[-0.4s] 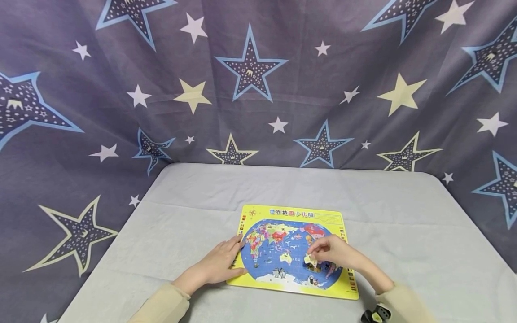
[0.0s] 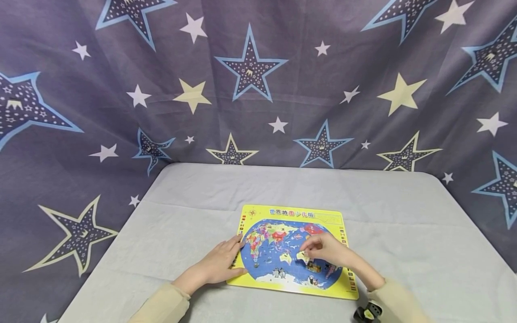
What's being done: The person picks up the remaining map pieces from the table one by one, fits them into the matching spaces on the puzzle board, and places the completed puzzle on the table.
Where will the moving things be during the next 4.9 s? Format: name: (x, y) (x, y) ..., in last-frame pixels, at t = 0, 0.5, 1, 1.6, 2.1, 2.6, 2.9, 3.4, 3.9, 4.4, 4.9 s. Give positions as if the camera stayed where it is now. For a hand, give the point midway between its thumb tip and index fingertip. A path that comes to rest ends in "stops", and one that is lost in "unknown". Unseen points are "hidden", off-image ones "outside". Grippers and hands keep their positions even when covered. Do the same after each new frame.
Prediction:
pale yellow Australia puzzle piece: (303, 257) (295, 255) (290, 255) (287, 256) (286, 257) (285, 258) (286, 258) (285, 258) (286, 259) (285, 258) hidden
right hand: (297, 252) (290, 251) (285, 251) (281, 251) (280, 253) stops

